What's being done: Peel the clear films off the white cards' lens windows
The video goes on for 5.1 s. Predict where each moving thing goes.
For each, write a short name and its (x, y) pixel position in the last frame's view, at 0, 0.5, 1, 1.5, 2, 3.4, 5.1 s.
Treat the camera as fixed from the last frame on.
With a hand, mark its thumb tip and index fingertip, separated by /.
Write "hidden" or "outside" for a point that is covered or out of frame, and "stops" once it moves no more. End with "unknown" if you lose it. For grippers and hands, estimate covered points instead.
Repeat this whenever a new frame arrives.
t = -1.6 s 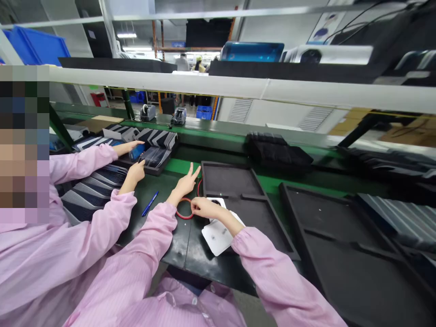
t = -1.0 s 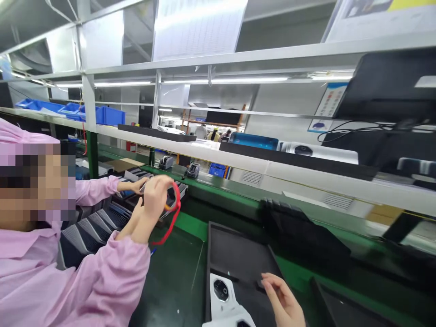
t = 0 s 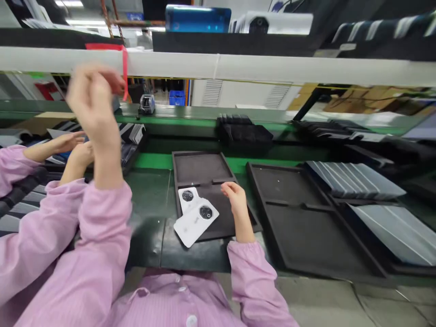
stack of white cards: (196, 222) (199, 220) (212, 220) (195, 180) (203, 187) (199, 187) (202, 194)
white card with lens window: (196, 223) (200, 221) (214, 220) (197, 180) (206, 188) (201, 188) (205, 195)
small red tape piece: hidden hidden hidden (247, 142) (257, 152) (259, 185) (281, 192)
right hand: (221, 181)/(223, 188) (210, 214)/(222, 201) (222, 205)/(227, 186) (211, 165)/(242, 145) (218, 167)/(235, 150) (231, 173)/(227, 175) (229, 180)/(234, 181)

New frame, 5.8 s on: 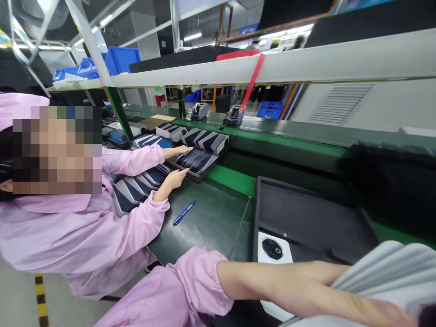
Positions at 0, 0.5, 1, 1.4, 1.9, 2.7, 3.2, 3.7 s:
stack of white cards: (379, 285) (347, 274) (348, 266) (338, 264) (347, 267) (332, 260) (339, 269) (347, 280)
white card with lens window: (373, 299) (352, 277) (354, 271) (343, 269) (354, 273) (340, 265) (348, 275) (357, 285)
small red tape piece: hidden outside (405, 254) (387, 251) (382, 252) hidden hidden hidden

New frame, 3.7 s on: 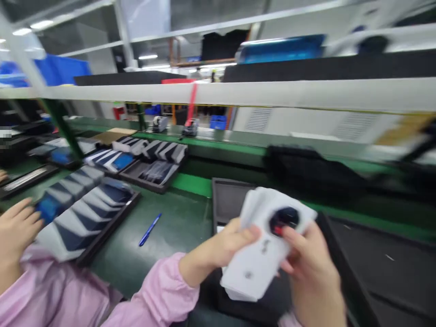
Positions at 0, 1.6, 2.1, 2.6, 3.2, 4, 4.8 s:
stack of white cards: (262, 243) (265, 228) (259, 227) (259, 241) (255, 241) (233, 213) (149, 186)
white card with lens window: (267, 245) (272, 240) (267, 238) (264, 246) (257, 243) (242, 213) (164, 117)
small red tape piece: hidden hidden hidden (270, 231) (269, 223) (243, 193) (155, 92)

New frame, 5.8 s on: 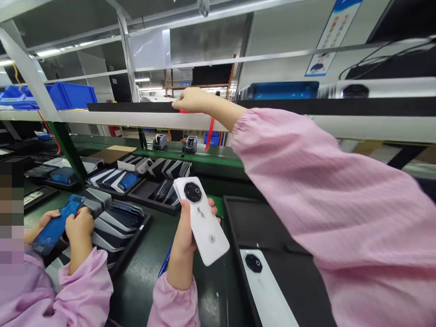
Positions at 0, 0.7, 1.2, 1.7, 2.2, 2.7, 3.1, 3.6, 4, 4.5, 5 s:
stack of white cards: (201, 220) (306, 290) (306, 281) (304, 273) (310, 279) (312, 279) (310, 282) (312, 287) (301, 276) (293, 277) (281, 254)
white card with lens window: (202, 221) (314, 298) (305, 285) (302, 274) (303, 282) (304, 282) (301, 284) (303, 289) (303, 278) (296, 281) (295, 259)
clear film: hidden hidden hidden (402, 268) outside outside outside outside (355, 268) (316, 260) (288, 232)
left hand: (178, 184)/(205, 188) (347, 297)/(339, 284) (342, 292)/(331, 291) (278, 235)/(322, 258) (274, 242)/(329, 267) (276, 242)/(330, 263) (270, 237)/(331, 264) (270, 235)/(334, 267) (294, 243)/(321, 270) (294, 244)/(318, 278) (299, 243)/(286, 234)
right hand: (175, 109)/(179, 111) (341, 271)/(340, 277) (336, 267)/(347, 277) outside outside outside outside (433, 266)/outside (362, 257)/(371, 248) (323, 257)/(328, 238) (285, 242)/(289, 218)

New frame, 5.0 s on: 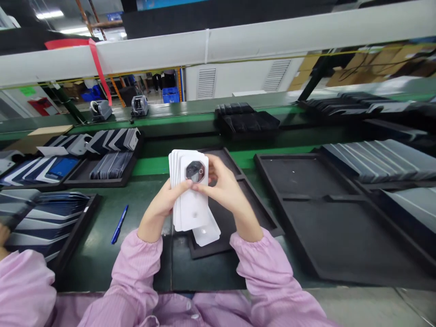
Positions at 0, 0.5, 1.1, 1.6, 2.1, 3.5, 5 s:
stack of white cards: (187, 191) (177, 181) (180, 187) (184, 202) (185, 203) (178, 205) (179, 213)
white card with lens window: (194, 192) (210, 184) (199, 227) (199, 227) (199, 227) (199, 227) hidden
clear film: (196, 171) (215, 164) hidden hidden hidden hidden hidden
left hand: (195, 178)/(197, 172) (183, 171)/(188, 168) (176, 164)/(196, 178) (196, 186)/(207, 185) (200, 190)/(210, 189) (157, 178)/(202, 184) (155, 183)/(205, 188)
right hand: (192, 180)/(201, 157) (208, 179)/(223, 160) (208, 172)/(206, 165) (205, 178)/(208, 180) (207, 180)/(207, 186) unknown

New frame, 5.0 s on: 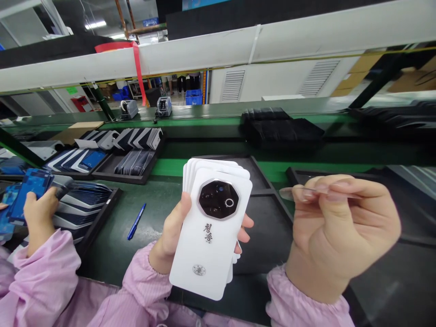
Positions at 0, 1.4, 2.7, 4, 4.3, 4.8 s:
stack of white cards: (209, 229) (209, 232) (212, 242) (214, 243) (215, 245) (218, 243)
clear film: (300, 193) (326, 198) (325, 201) (324, 202) (324, 201) (320, 201)
left hand: (184, 191)/(240, 205) (186, 191)/(239, 205) (187, 194)/(245, 212) (187, 199)/(256, 232) (186, 199)/(252, 223) (186, 203)/(251, 219)
right hand: (316, 186)/(333, 192) (329, 194)/(343, 198) (326, 195)/(348, 196) (323, 195)/(348, 198) (323, 194)/(342, 196) (323, 193)/(341, 196)

